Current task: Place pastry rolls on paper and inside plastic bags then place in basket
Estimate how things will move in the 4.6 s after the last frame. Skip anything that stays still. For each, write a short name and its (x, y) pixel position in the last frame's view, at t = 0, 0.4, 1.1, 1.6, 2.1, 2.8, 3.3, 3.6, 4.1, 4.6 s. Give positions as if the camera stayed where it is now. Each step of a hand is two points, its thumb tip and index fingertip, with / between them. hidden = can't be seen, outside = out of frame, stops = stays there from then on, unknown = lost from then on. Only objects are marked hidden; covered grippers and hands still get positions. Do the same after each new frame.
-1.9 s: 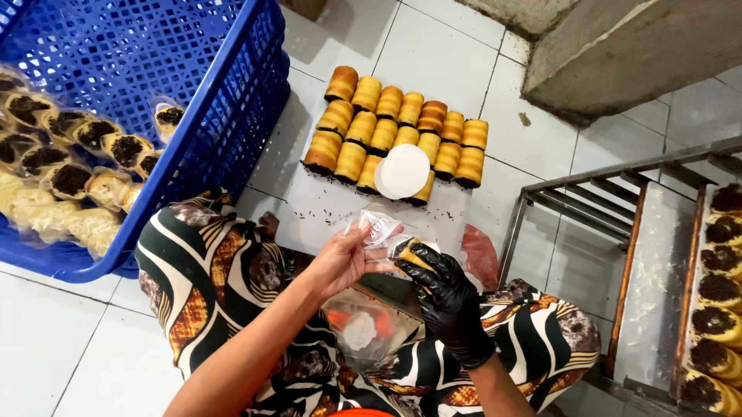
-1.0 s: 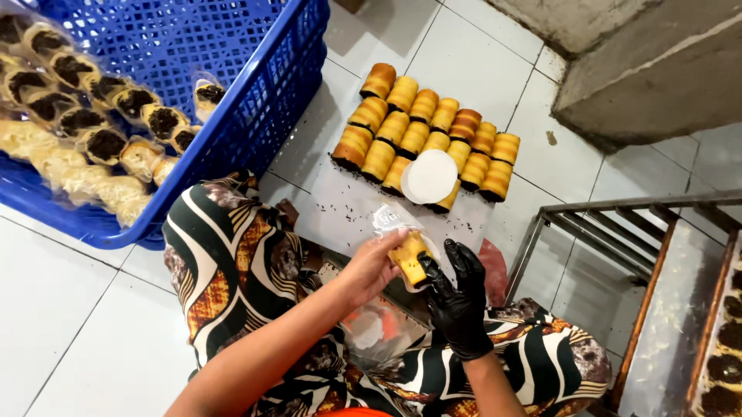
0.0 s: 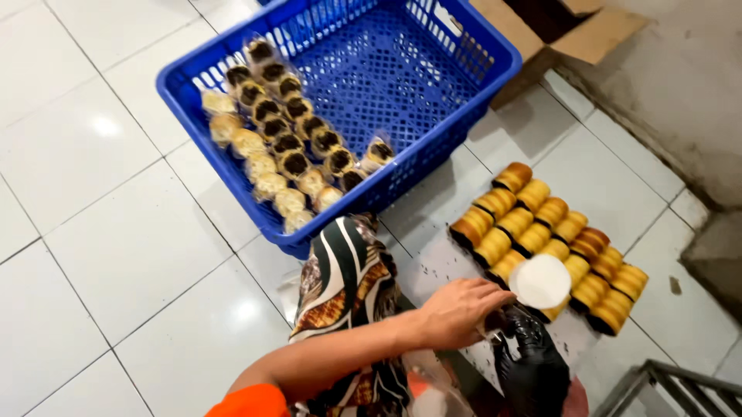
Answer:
chocolate pastry roll: (437, 205) (388, 104) hidden hidden (372, 154) stops
clear plastic bag: (492, 324) (392, 107) hidden hidden (373, 152) stops
white paper circle: hidden hidden hidden hidden hidden (582, 336) (527, 341) (536, 358) hidden hidden
white paper circle: hidden hidden hidden hidden hidden (585, 341) (516, 338) (515, 345) stops
left hand: (498, 327)/(514, 297) (392, 119)/(388, 95) (382, 159)/(391, 168) (397, 170)/(416, 152) (438, 401)/(445, 393) (436, 390)/(446, 391) (432, 396)/(432, 398) (430, 401)/(430, 402) (442, 407)/(440, 398) (447, 402)/(445, 396)
right hand: (508, 396)/(513, 370) (514, 331)/(527, 308) (496, 352)/(501, 332) (507, 362)/(512, 346) (548, 292)/(564, 303) (585, 343)/(590, 339) (533, 349)/(536, 347) (548, 365)/(551, 371) (530, 303)/(557, 293) (535, 311)/(558, 301)

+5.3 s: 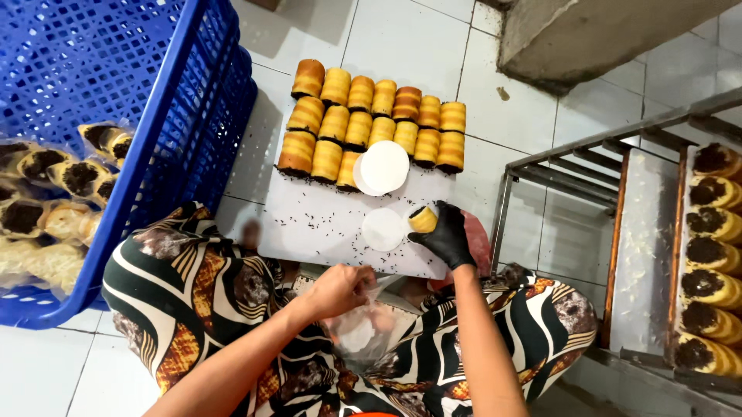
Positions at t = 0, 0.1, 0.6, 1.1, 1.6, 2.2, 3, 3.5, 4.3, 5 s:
chocolate pastry roll: (423, 220) (423, 218) (419, 225) (428, 220) (402, 224) (408, 225) (420, 250) (426, 249) (419, 259) (421, 252)
clear plastic bag: (373, 295) (371, 299) (366, 310) (400, 247) (397, 240) (385, 228) (362, 218) (374, 228) (380, 231) (379, 232)
white paper circle: (415, 228) (415, 229) (414, 220) (416, 213) hidden hidden hidden hidden hidden hidden
left hand: (365, 305)/(370, 287) (365, 305)/(370, 286) (369, 303)/(370, 290) (394, 253)/(396, 247) (388, 244)/(391, 233) (376, 227)/(380, 221) (356, 209)/(360, 209) (365, 219)/(367, 227) (372, 228)/(375, 234) (372, 229)/(384, 231)
right hand: (410, 239)/(437, 205) (409, 230)/(440, 202) (406, 234)/(427, 220) (414, 224)/(432, 209) (415, 237)/(410, 208) (393, 249)/(414, 211) (418, 272)/(419, 240) (419, 263)/(420, 249) (423, 273)/(412, 259) (425, 270)/(413, 258)

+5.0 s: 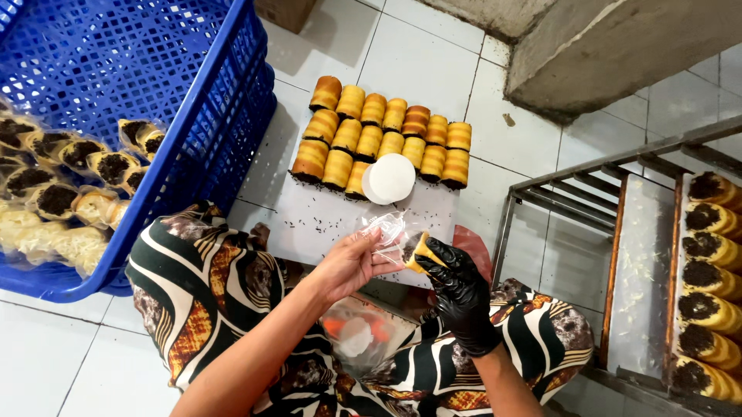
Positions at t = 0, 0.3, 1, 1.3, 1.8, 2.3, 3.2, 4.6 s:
chocolate pastry roll: (425, 254) (422, 255) (394, 256) (388, 254) (361, 237) (129, 77) (100, 116) (100, 116)
clear plastic bag: (387, 234) (384, 234) (373, 235) (381, 245) (365, 235) (133, 73) (97, 111) (97, 111)
left hand: (380, 231)/(391, 234) (388, 238)/(393, 237) (381, 233)/(391, 242) (382, 230)/(391, 236) (349, 268)/(326, 213) (155, 92)/(125, 56) (263, 210)/(283, 183) (366, 313)/(363, 321)
right hand: (428, 272)/(418, 259) (422, 270)/(413, 254) (405, 274)/(395, 258) (402, 275)/(395, 259) (378, 254)/(377, 235) (403, 233)/(401, 206) (397, 240)/(410, 228) (339, 222)/(349, 213)

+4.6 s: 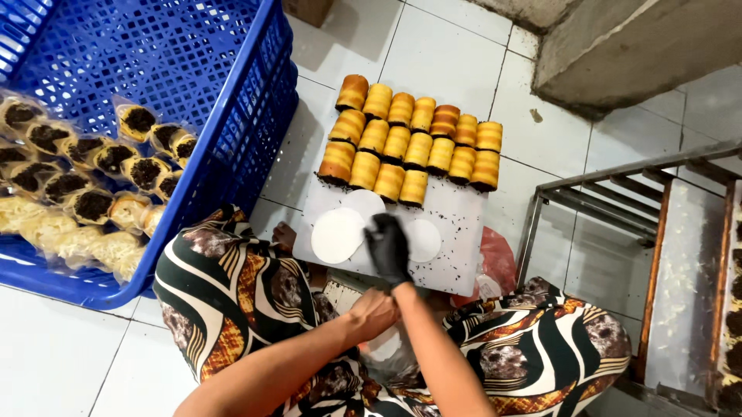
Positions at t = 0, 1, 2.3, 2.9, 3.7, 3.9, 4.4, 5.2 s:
chocolate pastry roll: (414, 188) (419, 236) (443, 229) (441, 237) (458, 231) (464, 252) (458, 255) (467, 260)
clear plastic bag: hidden (377, 334) (400, 239) (383, 225) (395, 215) (397, 219) (407, 229) (413, 236)
white paper circle: (422, 240) (407, 241) hidden (445, 217) hidden hidden hidden hidden
left hand: (391, 315)/(387, 323) (387, 313)/(382, 312) (411, 240)/(410, 236) (391, 209)/(390, 213) (384, 211)/(388, 221) (383, 211)/(387, 221) (388, 215)/(391, 226) (392, 220)/(398, 228)
right hand: (366, 224)/(375, 216) (411, 234)/(440, 221) (434, 236)/(448, 215) (431, 252)/(430, 234) (445, 243)/(458, 228) (455, 263)/(459, 253) (454, 268)/(447, 258) (456, 274)/(459, 263)

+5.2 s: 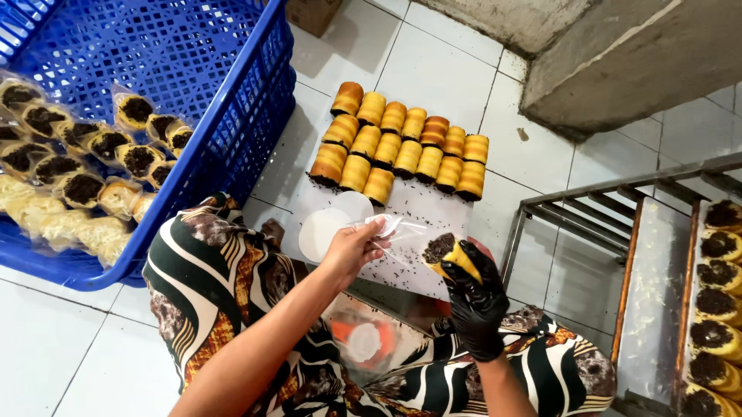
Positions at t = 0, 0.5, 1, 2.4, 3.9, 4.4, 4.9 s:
chocolate pastry roll: (452, 258) (435, 259) (446, 256) (399, 257) (336, 217) (84, 25) (94, 54)
clear plastic bag: (402, 237) (401, 240) (406, 237) (374, 225) (340, 219) (90, 21) (96, 50)
left hand: (382, 221)/(388, 230) (387, 224)/(392, 236) (382, 218)/(385, 239) (396, 243)/(404, 222) (348, 229)/(347, 197) (123, 48)/(88, 24) (161, 90)/(116, 65)
right hand: (442, 273)/(445, 262) (431, 276)/(435, 261) (444, 270)/(442, 257) (402, 279)/(406, 253) unknown

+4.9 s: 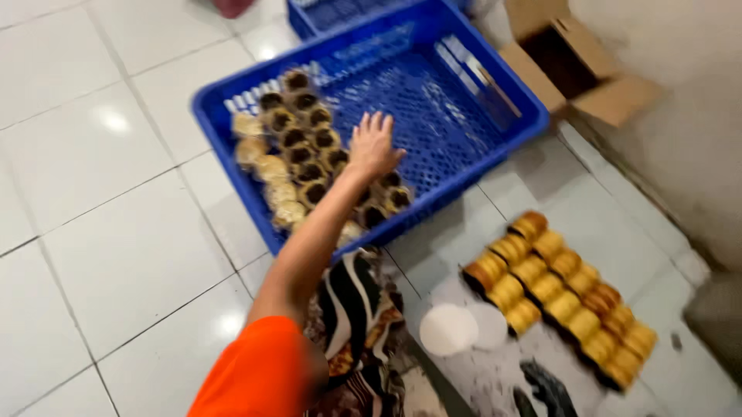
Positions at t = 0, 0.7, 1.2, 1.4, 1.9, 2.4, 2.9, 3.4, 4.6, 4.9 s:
chocolate pastry roll: (384, 118) (373, 143) stops
clear plastic bag: (386, 116) (371, 139) stops
chocolate pastry roll: (523, 316) (523, 316) (523, 316) (525, 319) (558, 394) (544, 404) (546, 404) (547, 401) outside outside
clear plastic bag: hidden hidden hidden hidden hidden outside outside (541, 409) (513, 354) (525, 382)
white paper circle: (487, 326) (499, 333) (558, 414) outside outside (543, 400) (548, 395) hidden hidden hidden
left hand: (409, 157)/(392, 129) outside outside outside outside outside outside (540, 392)/(531, 393) (510, 343)/(492, 346) (516, 357)/(500, 361)
right hand: (518, 396)/(526, 370) (498, 340)/(500, 348) (564, 405)/(584, 407) (527, 324)/(534, 334) (553, 392)/(556, 385) (540, 395)/(568, 413) (534, 398)/(577, 401) (533, 409)/(564, 393) outside outside

